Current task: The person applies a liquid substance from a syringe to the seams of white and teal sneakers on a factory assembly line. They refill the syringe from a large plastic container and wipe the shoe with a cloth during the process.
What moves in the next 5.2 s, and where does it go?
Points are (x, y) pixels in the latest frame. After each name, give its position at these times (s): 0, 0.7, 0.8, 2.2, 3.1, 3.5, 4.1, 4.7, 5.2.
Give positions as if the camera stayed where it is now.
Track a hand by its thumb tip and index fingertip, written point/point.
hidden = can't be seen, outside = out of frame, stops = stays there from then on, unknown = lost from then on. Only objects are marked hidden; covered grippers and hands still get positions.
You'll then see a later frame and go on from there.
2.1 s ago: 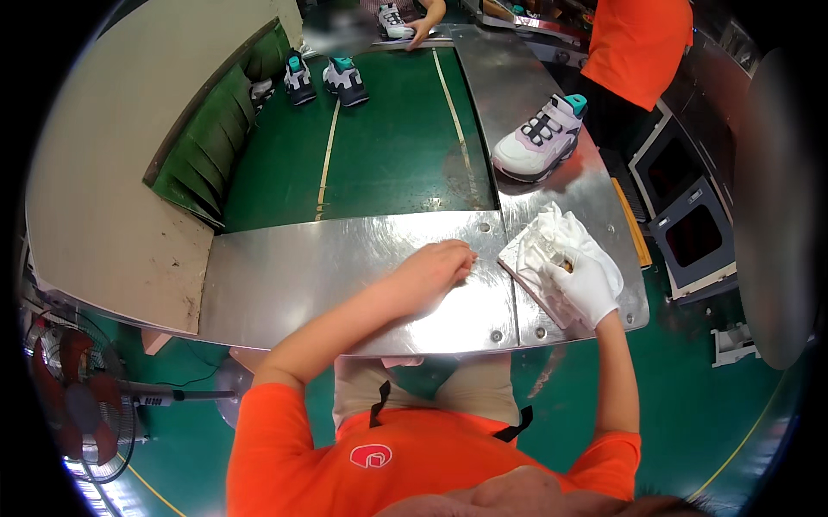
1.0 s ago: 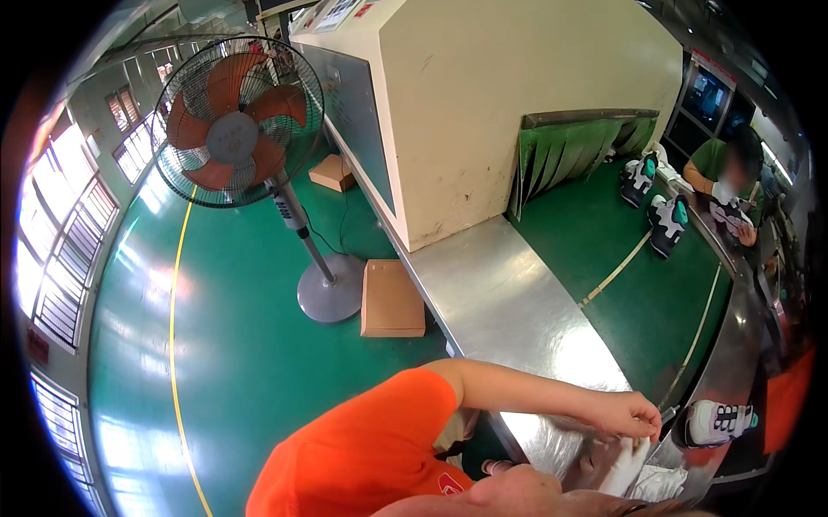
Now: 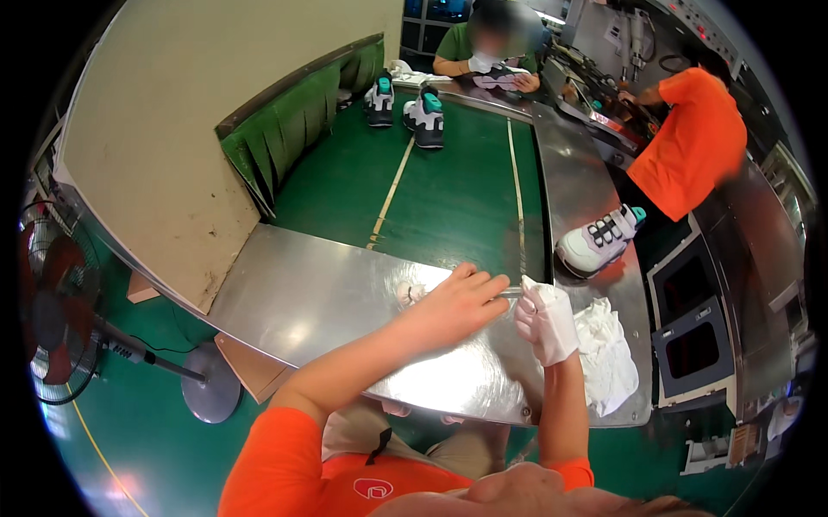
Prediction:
clear syringe with amber finger grip: (512, 292) (499, 273) (496, 273) (522, 269) (547, 277) (532, 278) (555, 281) (552, 264) (485, 286)
teal syringe needle tip: hidden (458, 249) (453, 250) (454, 226) hidden hidden hidden hidden (471, 251)
left hand: (481, 313)/(495, 306) (458, 237)/(472, 236) (448, 228)/(460, 227) (453, 230)/(457, 228) (493, 303)/(499, 278) (496, 323)/(510, 264) (493, 324)/(512, 273) (484, 267)/(491, 257) (462, 237)/(473, 241)
right hand: (522, 278)/(533, 300) (487, 306)/(500, 261) (486, 309)/(497, 263) (503, 308)/(512, 283) (517, 289)/(535, 274) (504, 293)/(522, 276) (523, 288)/(543, 276) (525, 284)/(533, 272) (475, 312)/(473, 302)

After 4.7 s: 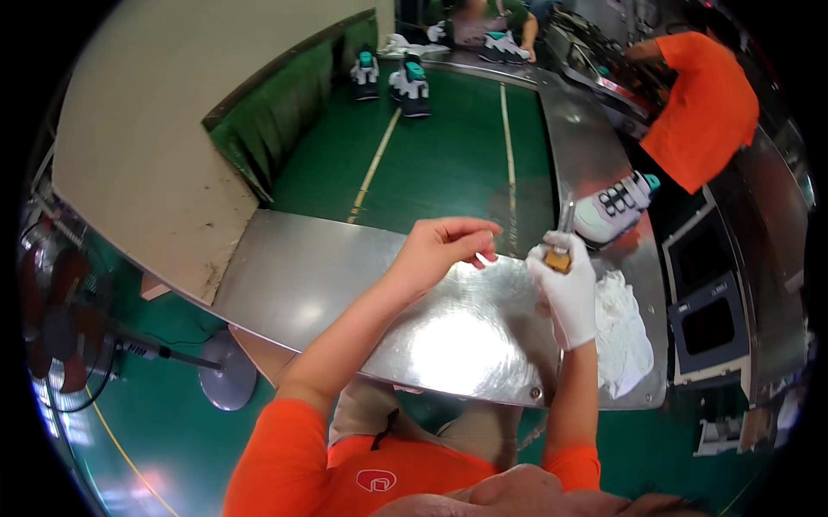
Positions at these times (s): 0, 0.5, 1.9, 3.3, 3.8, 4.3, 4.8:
clear syringe with amber finger grip: (563, 235) (491, 260) (511, 277) (489, 263) (487, 266) (492, 261) (495, 283)
left hand: (488, 240)/(496, 230) (463, 208)/(476, 212) (498, 304)/(504, 296) (459, 203)/(472, 208) (471, 220)/(476, 219) (474, 215)/(484, 220) (471, 233)/(493, 240)
right hand: (534, 258)/(543, 244) (481, 288)/(479, 278) (515, 270)/(527, 282) (480, 295)/(478, 264) (481, 297)/(477, 270) (495, 290)/(496, 269) (499, 321)/(482, 307)

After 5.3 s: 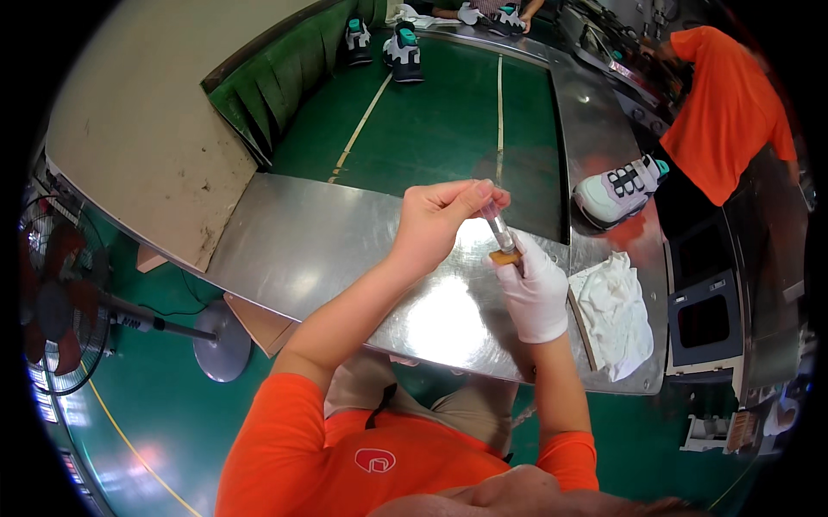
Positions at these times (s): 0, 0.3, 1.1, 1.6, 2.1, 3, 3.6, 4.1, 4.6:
clear syringe with amber finger grip: (501, 235) (494, 257) (500, 263) (505, 240) (568, 272) (599, 270) (631, 239) (690, 216) (675, 214)
teal syringe needle tip: hidden hidden hidden (494, 178) (582, 173) (651, 185) (681, 169) (736, 159) (716, 159)
left hand: (484, 186)/(495, 193) (482, 200)/(500, 216) (484, 200)/(502, 223) (515, 213)/(526, 207) (577, 190)/(601, 205) (595, 236)/(620, 226) (558, 210)/(593, 188) (480, 229)/(493, 204) (474, 222)/(486, 199)
right hand: (497, 259)/(503, 228) (499, 292)/(482, 278) (525, 293)/(490, 291) (495, 274)/(501, 238) (587, 376)/(552, 248) (524, 351)/(572, 286) (554, 318)/(574, 263) (606, 296)/(638, 229) (613, 288)/(615, 227)

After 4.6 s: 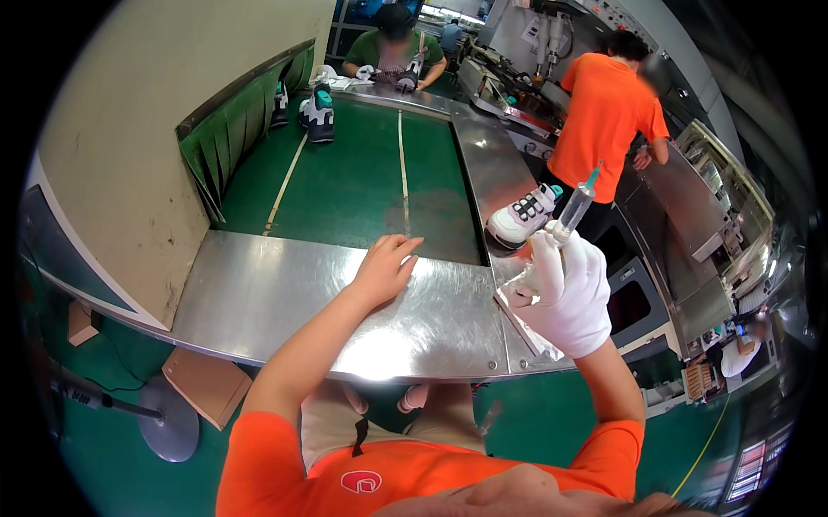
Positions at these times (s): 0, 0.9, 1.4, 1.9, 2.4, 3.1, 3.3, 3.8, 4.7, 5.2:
clear syringe with amber finger grip: (571, 217) (570, 218) (572, 222) (572, 222) (574, 218) (571, 222) (571, 222) (570, 227) (573, 236) (586, 246)
teal syringe needle tip: (594, 177) (591, 179) (595, 181) (596, 180) (596, 179) (591, 184) (590, 185) (590, 190) (594, 198) (610, 207)
right hand: (538, 276)/(533, 234) (540, 275)/(535, 235) (542, 281)/(542, 236) (541, 278)/(540, 232) (543, 277)/(543, 234) (540, 283)/(538, 238) (541, 284)/(541, 240) (542, 285)/(539, 244) (547, 285)/(544, 248) (550, 299)/(564, 255)

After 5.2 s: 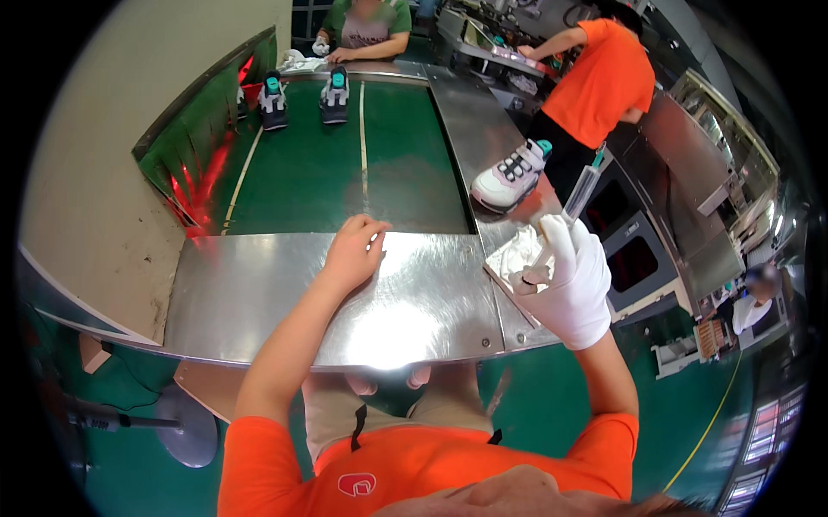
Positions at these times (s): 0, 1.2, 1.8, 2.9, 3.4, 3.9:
clear syringe with amber finger grip: (574, 207) (551, 334) (581, 308) (520, 299) (529, 306) (540, 311)
white and teal sneaker: (510, 178) (510, 178) (510, 178) (417, 233) (449, 298) (392, 321)
white cloth: (514, 262) (554, 284) (539, 282) stops
teal syringe needle tip: (599, 159) (544, 303) (563, 286) (532, 271) (540, 276) (535, 283)
left hand: (380, 237)/(386, 229) (545, 241)/(543, 233) (550, 285)/(548, 285) (431, 260)/(399, 199) (443, 309)/(466, 256) (368, 361)/(381, 352)
right hand: (538, 269)/(547, 219) (563, 365)/(549, 337) (604, 351)/(577, 309) (484, 342)/(515, 293) (498, 353)/(523, 300) (537, 371)/(539, 311)

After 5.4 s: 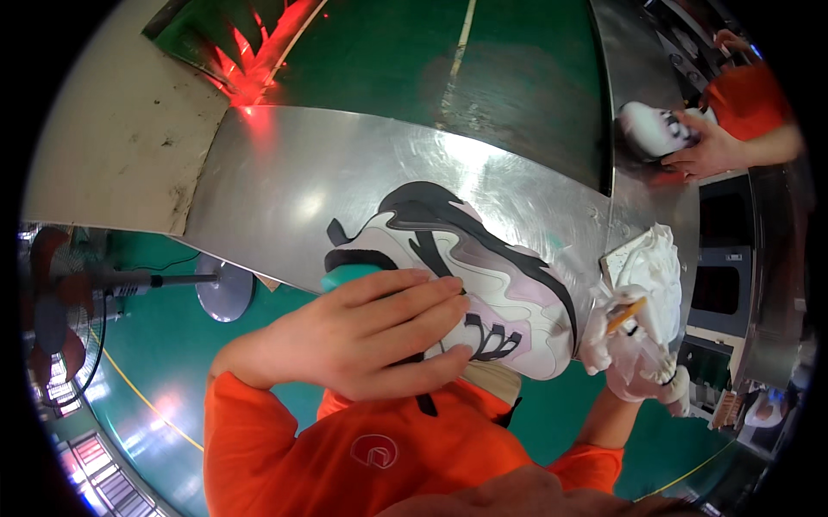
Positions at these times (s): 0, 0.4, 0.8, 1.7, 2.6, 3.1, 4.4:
clear syringe with amber finger grip: (618, 314) (619, 343) (629, 349) (569, 295) (591, 314) (607, 348) (575, 395)
white and teal sneaker: (455, 284) (467, 280) (461, 287) (447, 284) (455, 285) (465, 293) (469, 310)
teal syringe needle tip: hidden (635, 304) (618, 307) (506, 256) (531, 280) (561, 308) (576, 350)
left hand: (429, 345)/(459, 349) (428, 346)/(446, 343) (427, 348)/(449, 343) (431, 337)/(465, 340) (430, 349)/(450, 344) (419, 346)/(439, 342) (429, 374)/(440, 363)
right hand: (609, 337)/(631, 279) (566, 416)/(618, 338) (628, 400)/(653, 340) (636, 352)/(598, 267) (703, 391)/(665, 309) (668, 407)/(612, 330) (578, 471)/(568, 390)

